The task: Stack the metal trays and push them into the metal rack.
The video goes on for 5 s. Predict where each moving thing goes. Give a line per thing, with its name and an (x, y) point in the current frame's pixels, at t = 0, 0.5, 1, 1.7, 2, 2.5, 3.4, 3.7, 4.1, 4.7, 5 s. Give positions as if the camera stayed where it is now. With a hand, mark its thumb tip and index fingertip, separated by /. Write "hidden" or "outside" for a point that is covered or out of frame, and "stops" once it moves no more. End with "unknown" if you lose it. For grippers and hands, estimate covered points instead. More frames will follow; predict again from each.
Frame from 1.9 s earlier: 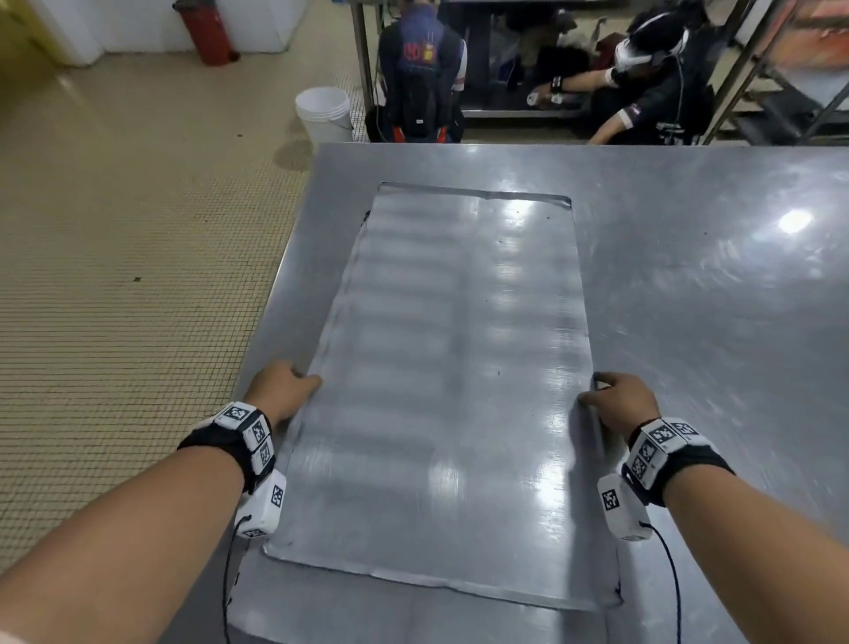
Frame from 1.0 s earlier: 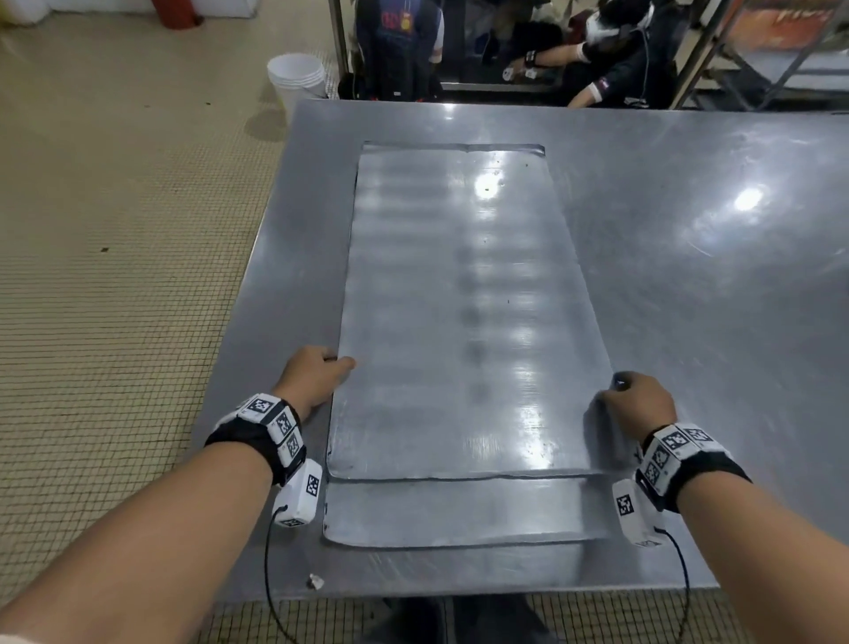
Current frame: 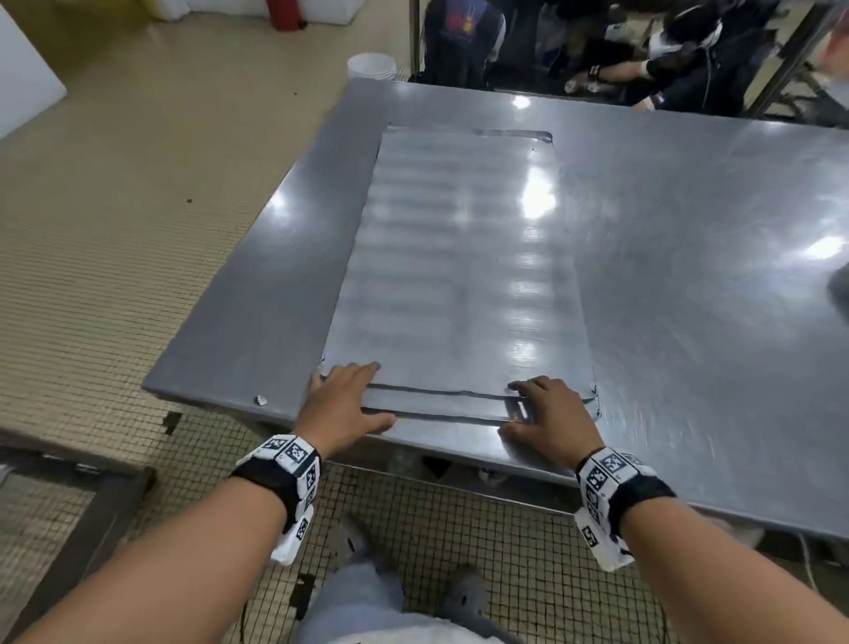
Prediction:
flat metal tray: (462, 255) (449, 305) (433, 371) (466, 381) (495, 393) (425, 357) outside hidden hidden outside outside
left hand: (397, 413)/(378, 360) (379, 457)/(362, 415) (307, 456)/(287, 439) (331, 464)/(321, 457) (353, 454)/(339, 460) (272, 464)/(255, 467) unknown
right hand: (499, 425)/(509, 386) (498, 483)/(507, 463) (547, 496)/(587, 479) (606, 494)/(620, 510) (652, 462)/(658, 455) (603, 383)/(607, 391) (197, 78)/(232, 73) outside outside outside/(64, 466) (63, 508)/(136, 465)

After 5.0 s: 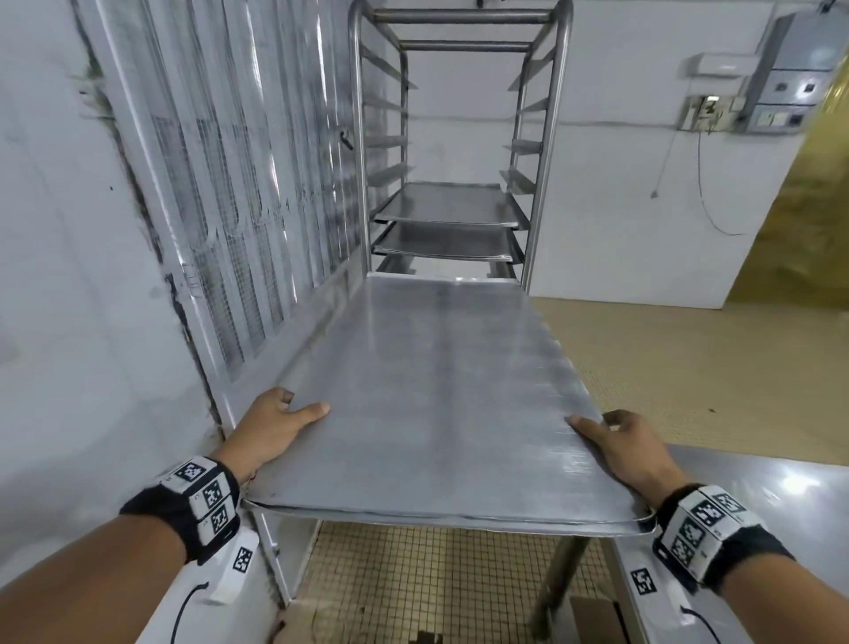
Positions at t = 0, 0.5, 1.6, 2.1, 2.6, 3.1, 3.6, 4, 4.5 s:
flat metal tray: (447, 378) (436, 347) (428, 313) (439, 301) (439, 295) (436, 288) (436, 286) (437, 284) (441, 274)
left hand: (328, 405)/(306, 407) (339, 373)/(318, 373) (363, 330)/(345, 334) (378, 315)/(365, 315) (373, 320)/(359, 315) (383, 352)/(378, 330) (406, 350)/(405, 335) (418, 344)/(420, 334) (423, 310)/(418, 309)
right hand: (569, 415)/(588, 436) (538, 381)/(558, 405) (498, 345)/(516, 358) (501, 321)/(515, 333) (502, 330)/(522, 332) (478, 358)/(498, 347) (460, 353)/(468, 345) (449, 347)/(454, 339) (452, 306)/(455, 308)

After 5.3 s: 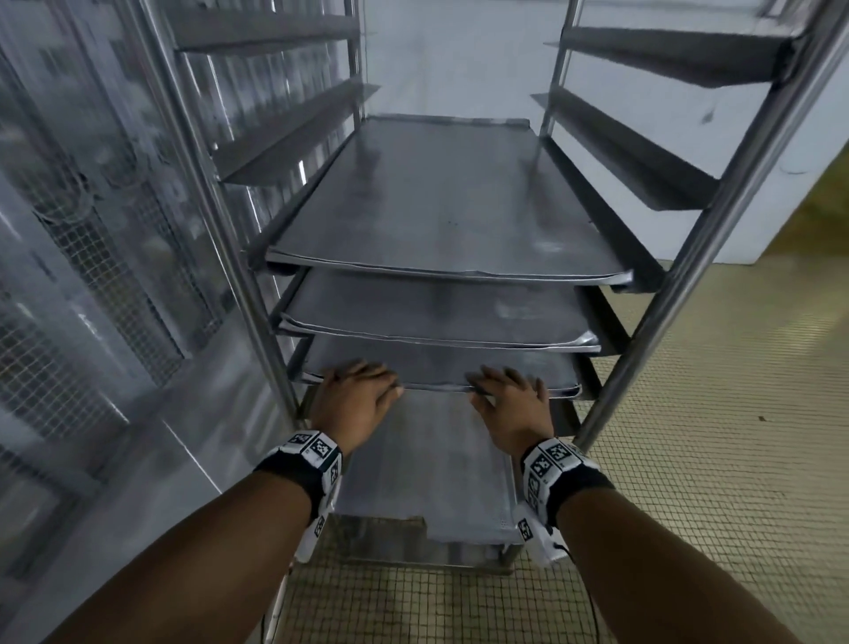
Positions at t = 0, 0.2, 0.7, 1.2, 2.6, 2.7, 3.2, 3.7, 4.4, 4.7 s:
flat metal tray: (438, 365) (435, 365) (444, 378) (444, 378) (447, 262) (445, 253) (449, 230) (472, 216) (491, 207) (493, 199)
tall metal tray rack: (448, 272) (448, 272) (448, 272) (457, 230) (459, 172) (459, 170) (459, 159) (474, 152) (483, 148) (486, 143)
left hand: (398, 388)/(392, 387) (396, 395)/(389, 382) (277, 323)/(258, 357) (201, 93)/(189, 129) (291, 57)/(280, 65) (299, 54)/(287, 63) (316, 49)/(306, 63) (354, 45)/(344, 64) (382, 45)/(379, 60) (389, 42)/(388, 55)
right hand: (473, 392)/(467, 373) (472, 394)/(467, 375) (639, 336)/(634, 369) (767, 112)/(766, 158) (658, 96)/(659, 129) (646, 94)/(649, 125) (624, 95)/(631, 115) (634, 88)/(638, 107) (639, 83)/(642, 100) (636, 81)/(639, 99)

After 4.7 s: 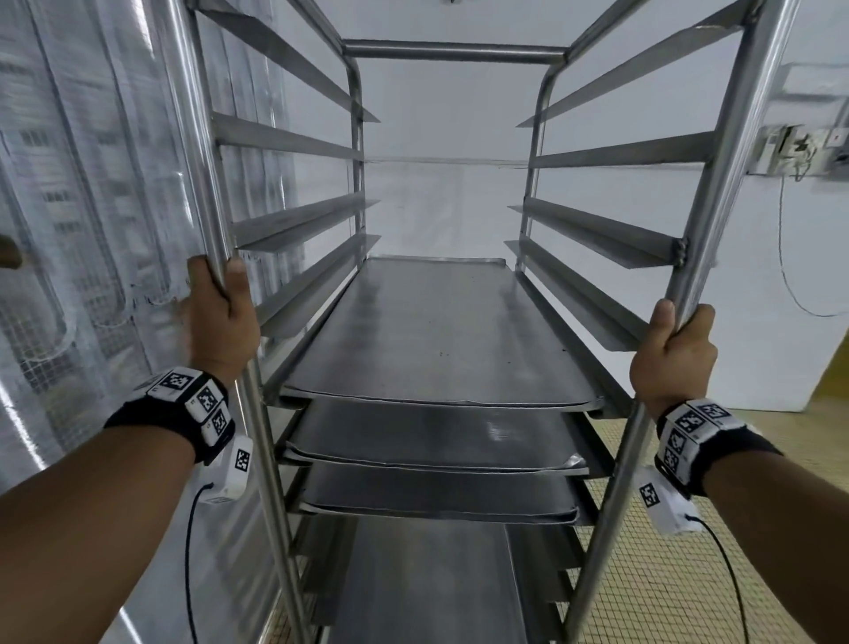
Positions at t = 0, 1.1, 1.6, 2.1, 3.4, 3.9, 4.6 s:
flat metal tray: (438, 491) (482, 410) (496, 386) (470, 342) (482, 295) (456, 282) (439, 274)
tall metal tray rack: (444, 348) (486, 305) (494, 293) (470, 269) (478, 243) (455, 235) (440, 230)
left hand: (234, 259)/(233, 276) (342, 235)/(336, 246) (368, 232)/(365, 243) (369, 218)/(370, 229) (411, 206)/(404, 215) (392, 202)/(388, 209) (378, 199)/(371, 207)
right hand: (674, 304)/(680, 324) (658, 273)/(664, 289) (647, 259)/(651, 272) (593, 240)/(599, 251) (565, 220)/(569, 230) (533, 215)/(537, 224) (510, 213)/(515, 221)

